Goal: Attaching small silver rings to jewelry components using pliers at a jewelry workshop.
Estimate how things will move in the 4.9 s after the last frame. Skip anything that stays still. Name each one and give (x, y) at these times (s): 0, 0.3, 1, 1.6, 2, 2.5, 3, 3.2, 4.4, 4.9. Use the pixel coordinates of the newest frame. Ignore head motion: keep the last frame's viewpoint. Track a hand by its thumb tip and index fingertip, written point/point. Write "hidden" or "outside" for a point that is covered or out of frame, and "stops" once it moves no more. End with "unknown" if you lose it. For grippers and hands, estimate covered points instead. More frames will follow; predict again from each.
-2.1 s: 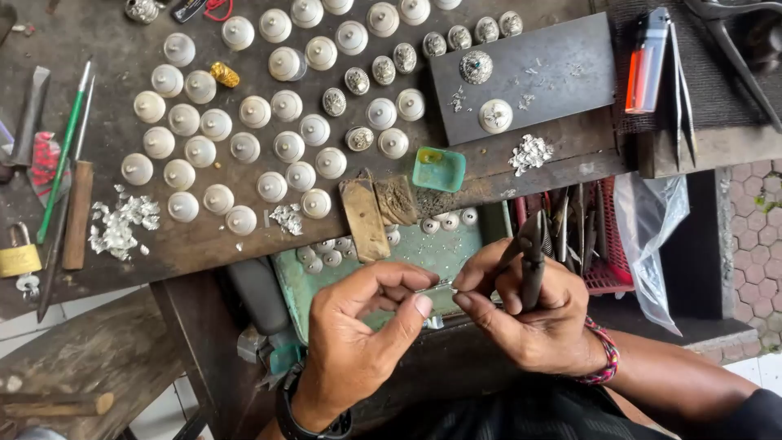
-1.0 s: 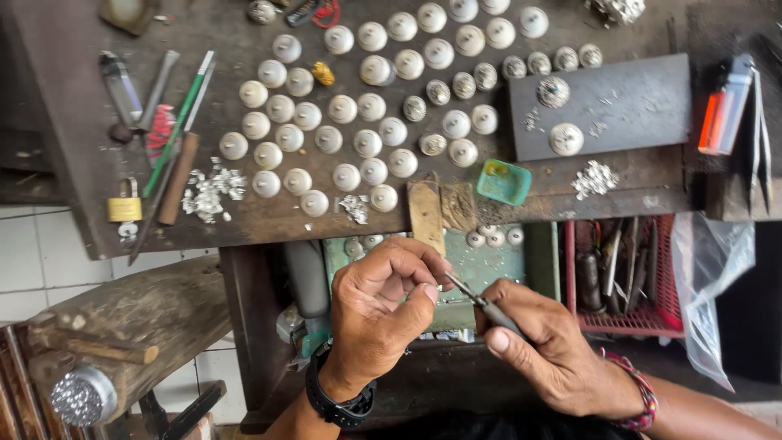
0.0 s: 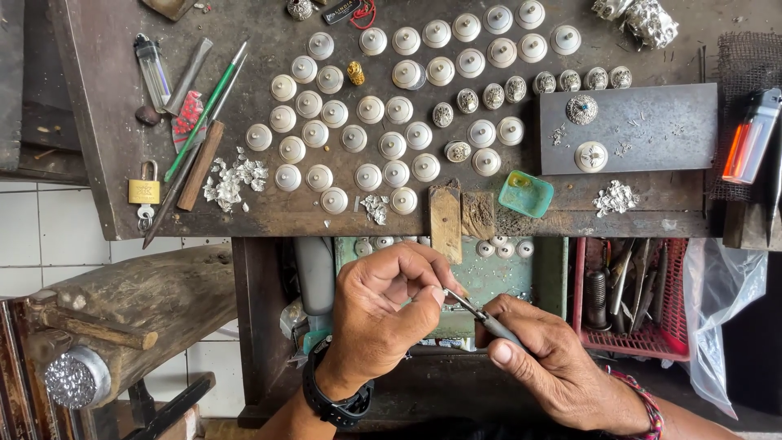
small grey-handled pliers: (491, 324) (492, 324) (564, 346) (582, 308) (574, 307) (499, 328) (494, 329) (493, 328) (593, 339) (533, 323)
tiny silver jewelry piece: (446, 292) (445, 292) (495, 316) (526, 322) (518, 318) (453, 289) (452, 290) (452, 289) (518, 339) (485, 309)
left hand: (440, 289)/(434, 302) (440, 289)/(429, 301) (487, 315)/(484, 320) (518, 322)/(515, 327) (512, 317)/(510, 319) (450, 293)/(446, 299) (446, 290)/(443, 296) (445, 292)/(443, 294) (508, 334)/(507, 341) (479, 307)/(478, 315)
right hand: (499, 347)/(484, 356) (498, 347)/(501, 357) (511, 344)/(562, 358) (539, 323)/(581, 348) (524, 323)/(544, 331) (509, 356)/(487, 360) (505, 356)/(480, 358) (504, 355)/(481, 359) (530, 336)/(558, 352) (531, 348)/(516, 349)

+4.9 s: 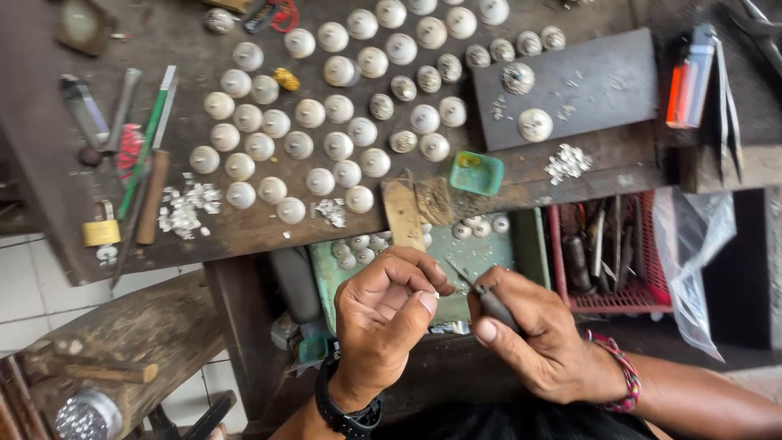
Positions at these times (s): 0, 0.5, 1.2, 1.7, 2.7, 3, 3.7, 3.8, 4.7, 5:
small grey-handled pliers: (487, 301) (456, 314) (457, 315) (469, 312) (520, 315) (589, 245) (657, 162) (658, 174) (540, 259) (532, 258)
tiny silver jewelry piece: (436, 295) (406, 283) (407, 285) (408, 288) hidden hidden hidden hidden hidden hidden
left hand: (430, 294)/(431, 301) (399, 285)/(398, 291) (401, 289)/(397, 294) (403, 289)/(402, 295) (463, 303)/(476, 308) (463, 282)/(469, 269) (473, 269)/(473, 266) (467, 257)/(466, 260) (254, 238)/(245, 225) (272, 240)/(271, 229)
right hand: (484, 327)/(477, 328) (462, 338)/(450, 342) (461, 338)/(457, 339) (469, 339)/(466, 335) (494, 312)/(525, 325) (544, 255)/(586, 270) (612, 163)/(641, 208) (606, 170)/(624, 215) (495, 246)/(508, 266) (492, 247)/(510, 267)

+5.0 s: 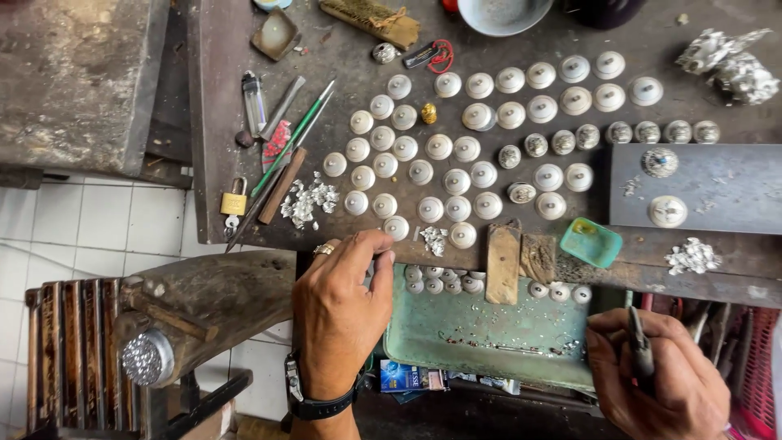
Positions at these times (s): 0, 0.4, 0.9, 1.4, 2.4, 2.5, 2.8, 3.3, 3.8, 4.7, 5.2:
small grey-handled pliers: (640, 347) (644, 351) (633, 369) (643, 351) (544, 372) (544, 371) (545, 371) (550, 371) (632, 399) (631, 366) (557, 376)
tiny silver jewelry piece: hidden hidden (576, 371) (581, 370) (495, 329) (495, 330) (495, 330) (496, 328) (572, 375) (575, 375) (507, 339)
left hand: (383, 255)/(389, 246) (427, 263)/(429, 268) (567, 365)/(552, 361) (577, 367)/(573, 363) (489, 327)/(483, 335) (489, 329)/(483, 337) (491, 326)/(483, 338) (493, 325)/(488, 333) (568, 374)/(561, 379) (568, 373)/(565, 375) (500, 343)/(498, 346)
right hand: (595, 323)/(611, 349) (599, 341)/(636, 357) (581, 376)/(633, 404) (591, 368)/(605, 381) (551, 399)/(524, 398) (551, 398)/(523, 398) (552, 396)/(533, 403) (552, 396)/(564, 409) (579, 385)/(627, 392) (584, 376)/(630, 407) (561, 402)/(535, 401)

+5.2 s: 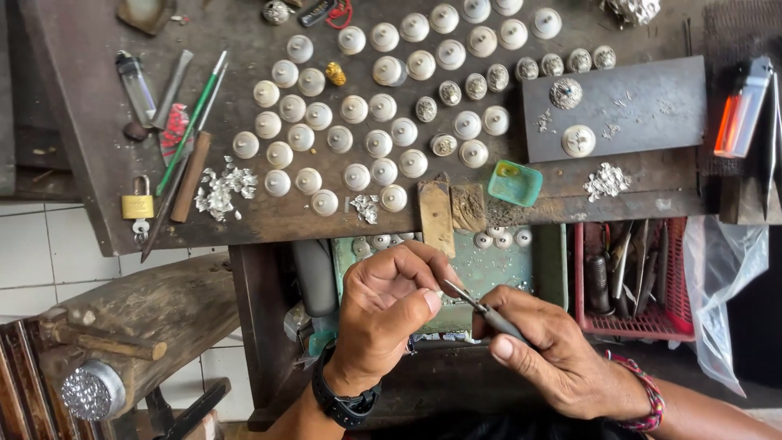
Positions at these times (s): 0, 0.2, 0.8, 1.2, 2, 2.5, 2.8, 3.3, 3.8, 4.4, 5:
small grey-handled pliers: (494, 318) (483, 320) (481, 320) (482, 319) (485, 317) (532, 314) (579, 334) (568, 332) (554, 341) (533, 314) (485, 325)
tiny silver jewelry piece: (440, 292) (435, 289) (434, 288) (433, 288) (433, 285) (462, 298) (500, 322) (507, 322) (506, 322) (474, 308) (444, 288)
left hand: (433, 297)/(431, 300) (431, 293)/(425, 297) (429, 294)/(423, 297) (429, 294)/(423, 298) (429, 292)/(423, 295) (456, 301)/(454, 303) (492, 325)/(488, 329) (505, 324)/(500, 329) (500, 320)/(501, 325) (469, 308)/(468, 312) (437, 290)/(436, 297)
right hand: (497, 341)/(479, 345) (491, 347)/(469, 346) (489, 345)/(475, 351) (489, 344)/(473, 347) (488, 341)/(508, 348) (510, 342)/(519, 342) (511, 329)/(571, 313) (524, 326)/(566, 345) (518, 330)/(565, 346) (524, 343)/(531, 350) (489, 350)/(471, 345)

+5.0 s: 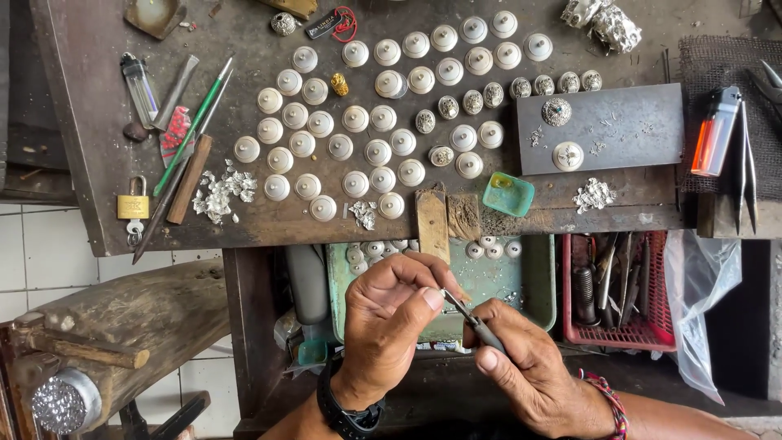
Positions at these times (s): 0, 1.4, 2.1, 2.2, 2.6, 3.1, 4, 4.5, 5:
small grey-handled pliers: (481, 330) (481, 321) (483, 320) (483, 320) (500, 312) (561, 309) (548, 326) (652, 244) (673, 201)
tiny silver jewelry piece: (442, 292) (432, 291) (432, 291) (432, 291) (432, 292) (498, 329) hidden hidden hidden
left hand: (437, 293)/(436, 300) (427, 289)/(425, 299) (427, 289)/(425, 299) (428, 290)/(424, 298) (429, 291)/(429, 299) (491, 328)/(489, 334) (490, 312)/(496, 314) (489, 302)/(494, 296) (470, 305)/(474, 295)
right hand: (486, 354)/(467, 350) (492, 342)/(487, 358) (493, 342)/(499, 351) (491, 342)/(501, 352) (502, 338)/(495, 342) (509, 329)/(541, 344) (533, 329)/(537, 327) (611, 235)/(655, 247) (643, 192)/(653, 199)

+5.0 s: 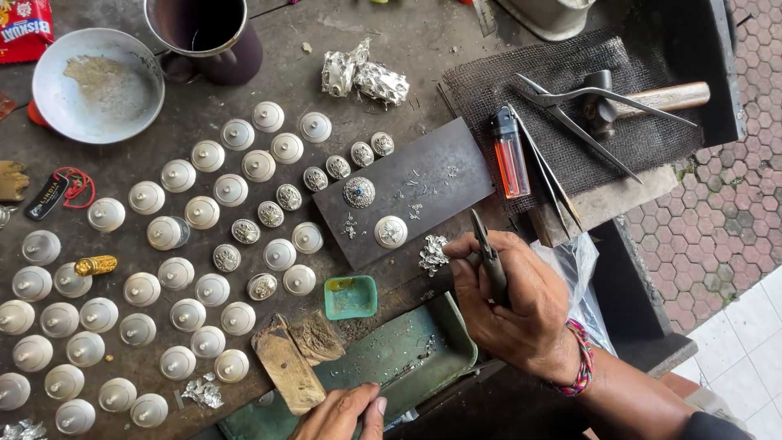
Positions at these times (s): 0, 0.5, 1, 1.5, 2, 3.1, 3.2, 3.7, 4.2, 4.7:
small grey-handled pliers: (490, 259) (536, 249) (427, 364) (415, 346) (416, 352) (409, 357) (408, 360) (405, 367) (408, 360) outside
left hand: (379, 399)/(381, 383) (395, 409)/(393, 398) outside outside (177, 429)/(179, 404) outside outside outside/(186, 428) outside outside
right hand: (461, 259)/(473, 263) (481, 254)/(513, 294) (428, 397)/(444, 413) (414, 385)/(424, 387) (420, 387)/(429, 391) (413, 394)/(421, 394) (412, 398)/(415, 391) (406, 403)/(411, 398) (416, 398)/(404, 374) outside

